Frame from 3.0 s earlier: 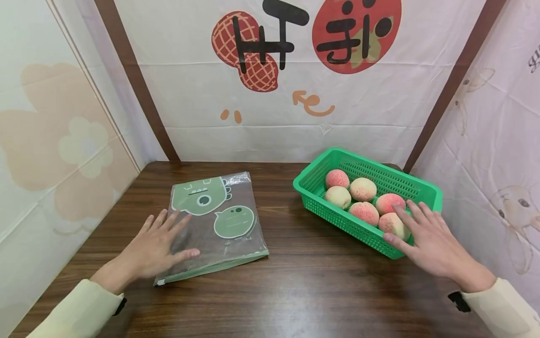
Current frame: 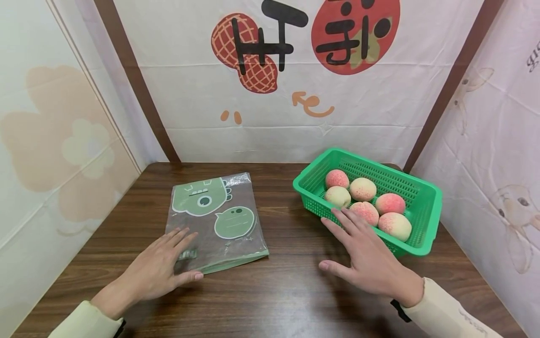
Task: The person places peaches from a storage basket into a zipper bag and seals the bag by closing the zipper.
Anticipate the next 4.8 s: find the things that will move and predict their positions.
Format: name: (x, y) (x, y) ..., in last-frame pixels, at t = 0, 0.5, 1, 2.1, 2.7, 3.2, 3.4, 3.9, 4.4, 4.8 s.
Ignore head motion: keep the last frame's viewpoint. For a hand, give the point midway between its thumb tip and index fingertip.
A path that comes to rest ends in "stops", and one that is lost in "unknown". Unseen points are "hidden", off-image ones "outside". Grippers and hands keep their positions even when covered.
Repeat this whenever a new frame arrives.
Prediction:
right hand: (310, 240) (298, 245) (287, 249) (268, 255) (260, 254) (252, 254) (251, 255) (248, 258) (253, 266) (257, 268)

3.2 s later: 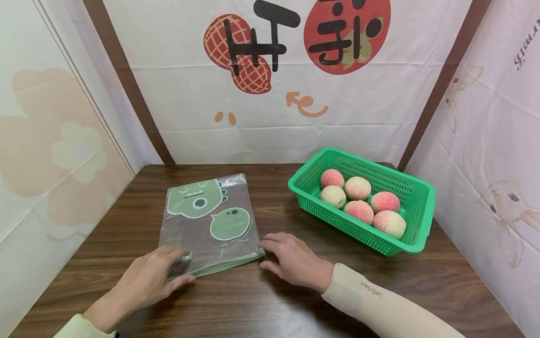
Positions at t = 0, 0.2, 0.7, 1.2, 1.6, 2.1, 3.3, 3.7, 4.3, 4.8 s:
clear zipper bag with green cartoon print: (209, 225) (209, 225) (209, 225) (210, 227) (215, 228) (226, 228) (242, 231) (247, 233) stops
left hand: (182, 266) (182, 266) (178, 273) (176, 281) (178, 281) (189, 280) (204, 286) (208, 289) (210, 288) (208, 284)
right hand: (248, 255) (247, 256) (244, 259) (249, 267) (254, 269) (262, 270) (282, 280) (291, 280) (291, 283) (267, 293)

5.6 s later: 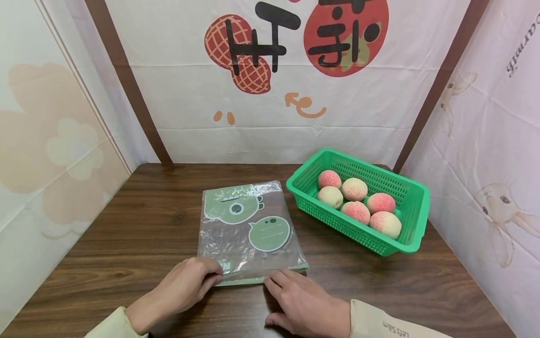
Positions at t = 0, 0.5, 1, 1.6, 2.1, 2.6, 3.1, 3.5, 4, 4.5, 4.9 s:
left hand: (210, 280) (211, 275) (210, 263) (208, 246) (209, 240) (209, 242) (209, 234) (212, 240) (213, 246) (217, 248) (218, 250)
right hand: (253, 302) (258, 303) (258, 303) (259, 304) (259, 304) (260, 304) (261, 304) (262, 300) (265, 288) (277, 259) (290, 240)

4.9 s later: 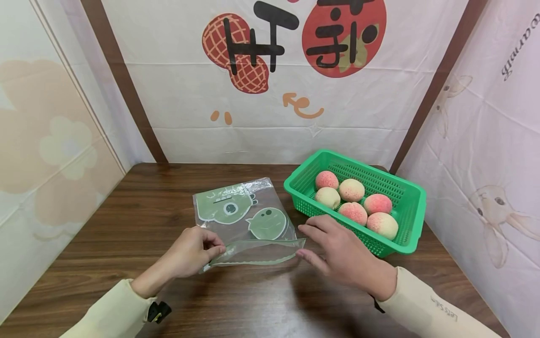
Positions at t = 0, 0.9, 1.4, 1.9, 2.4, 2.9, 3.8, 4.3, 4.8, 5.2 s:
pink and yellow peach: (353, 215) (353, 215) (353, 215) (353, 215) (353, 215) (353, 215) (352, 215) (353, 216) (356, 209) (355, 200)
right hand: (287, 241) (315, 203) (330, 181) (335, 176) (336, 190) (340, 199) (342, 211) (344, 216) (345, 209) (345, 198)

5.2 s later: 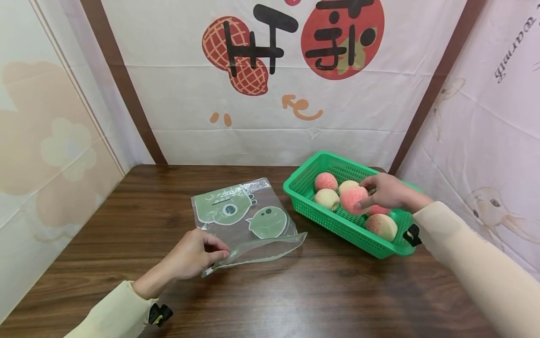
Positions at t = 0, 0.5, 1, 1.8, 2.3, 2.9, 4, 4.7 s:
pink and yellow peach: (354, 200) (348, 192) (335, 195) (316, 201) (307, 210) (289, 228) (273, 244) (272, 244)
right hand: (344, 198) (340, 191) (326, 195) (309, 204) (299, 211) (281, 230) (265, 246) (261, 244)

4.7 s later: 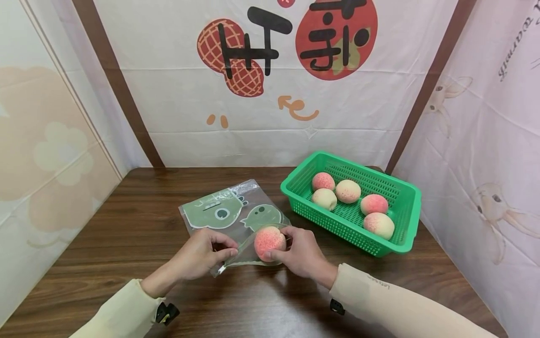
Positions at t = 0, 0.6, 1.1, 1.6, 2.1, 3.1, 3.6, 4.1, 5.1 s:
pink and yellow peach: (270, 244) (272, 237) (264, 231) stops
right hand: (259, 244) (263, 238) (263, 239) (267, 235) (280, 213) (310, 167) (313, 163) (314, 168) (313, 189)

